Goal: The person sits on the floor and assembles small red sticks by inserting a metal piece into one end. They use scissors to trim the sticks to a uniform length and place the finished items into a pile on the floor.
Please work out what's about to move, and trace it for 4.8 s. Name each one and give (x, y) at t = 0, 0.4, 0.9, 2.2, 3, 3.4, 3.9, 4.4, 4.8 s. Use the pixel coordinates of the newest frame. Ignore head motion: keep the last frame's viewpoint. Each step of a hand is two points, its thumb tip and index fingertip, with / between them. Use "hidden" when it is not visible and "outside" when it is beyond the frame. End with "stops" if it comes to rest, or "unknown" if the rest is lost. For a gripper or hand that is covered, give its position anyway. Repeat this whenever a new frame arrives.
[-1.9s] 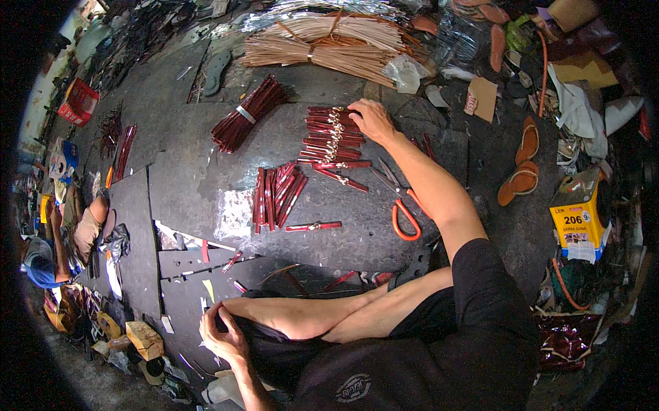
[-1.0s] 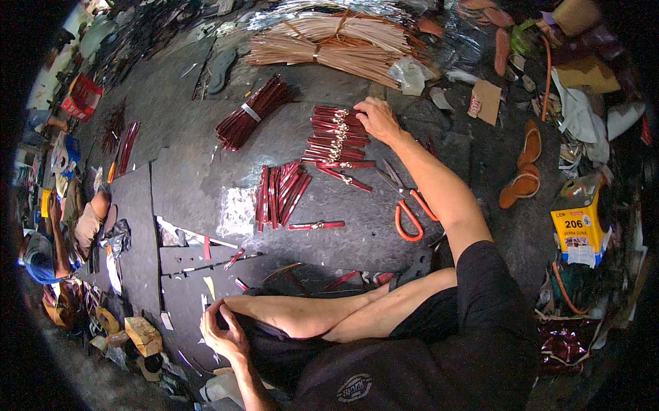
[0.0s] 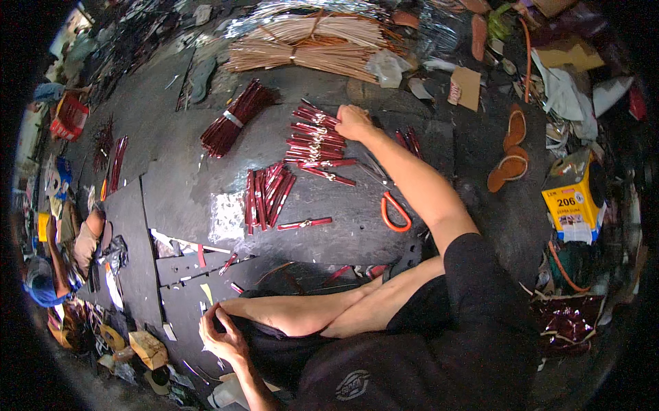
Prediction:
bunch of red sticks with metal pieces: (318, 115) (323, 112) (347, 106) (338, 104) (338, 104) (338, 104) hidden hidden hidden
bunch of red sticks with metal pieces: (315, 127) (315, 127) (315, 127) (322, 125) (346, 105) (349, 104) hidden hidden hidden
bunch of red sticks with metal pieces: hidden hidden hidden hidden (317, 129) (317, 129) (318, 129) (322, 115) (333, 109)
right hand: (340, 124)/(342, 118) (339, 123)/(342, 118) (357, 117)/(360, 114) (343, 135)/(346, 129) (347, 118)/(354, 114) (339, 132)/(341, 129) (335, 138)/(340, 132) (336, 130)/(342, 125) (344, 120)/(354, 117)

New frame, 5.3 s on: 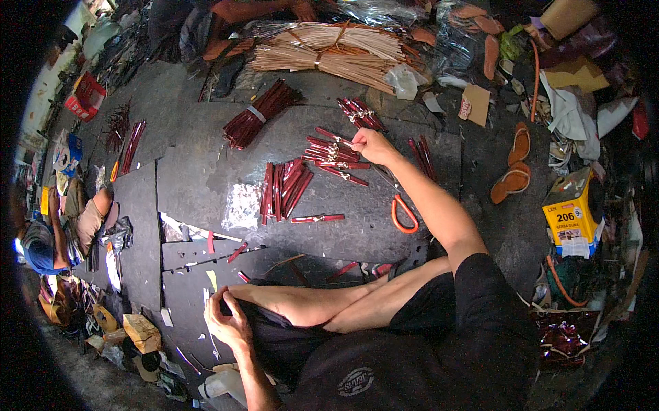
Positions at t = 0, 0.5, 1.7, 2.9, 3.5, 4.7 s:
bunch of red sticks with metal pieces: hidden (328, 150) (331, 146) (344, 127) (343, 124) hidden
right hand: (353, 148)/(356, 144) (349, 157)/(355, 151) (347, 153)/(352, 148) (353, 152)/(357, 146) (348, 162)/(352, 156) (346, 165)/(347, 163)

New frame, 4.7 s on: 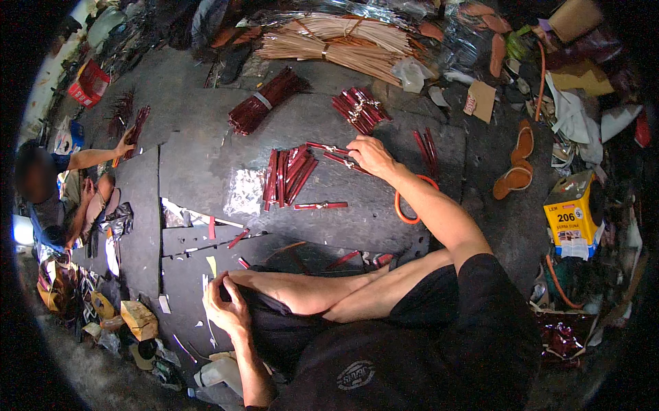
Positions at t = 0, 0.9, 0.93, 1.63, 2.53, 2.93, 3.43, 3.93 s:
few red sticks with metal pieces: (334, 152) (335, 156) (336, 155) (347, 129) stops
small bunch of plain red sticks: (426, 150) (426, 150) (426, 150) (426, 150) (415, 149) stops
left hand: (226, 278)/(224, 276) (225, 281)/(224, 279) (225, 281)/(224, 279) (225, 277)/(223, 275) (301, 228)/(301, 221) (298, 232)/(297, 225) (259, 316)/(225, 310) (239, 304)/(210, 294)
right hand: (350, 154)/(352, 152) (355, 165)/(356, 159) (355, 163)/(355, 157) (367, 141)/(374, 138) (416, 160)/(421, 157) (417, 162)/(419, 160) (401, 167)/(409, 151) (419, 154)/(424, 152)

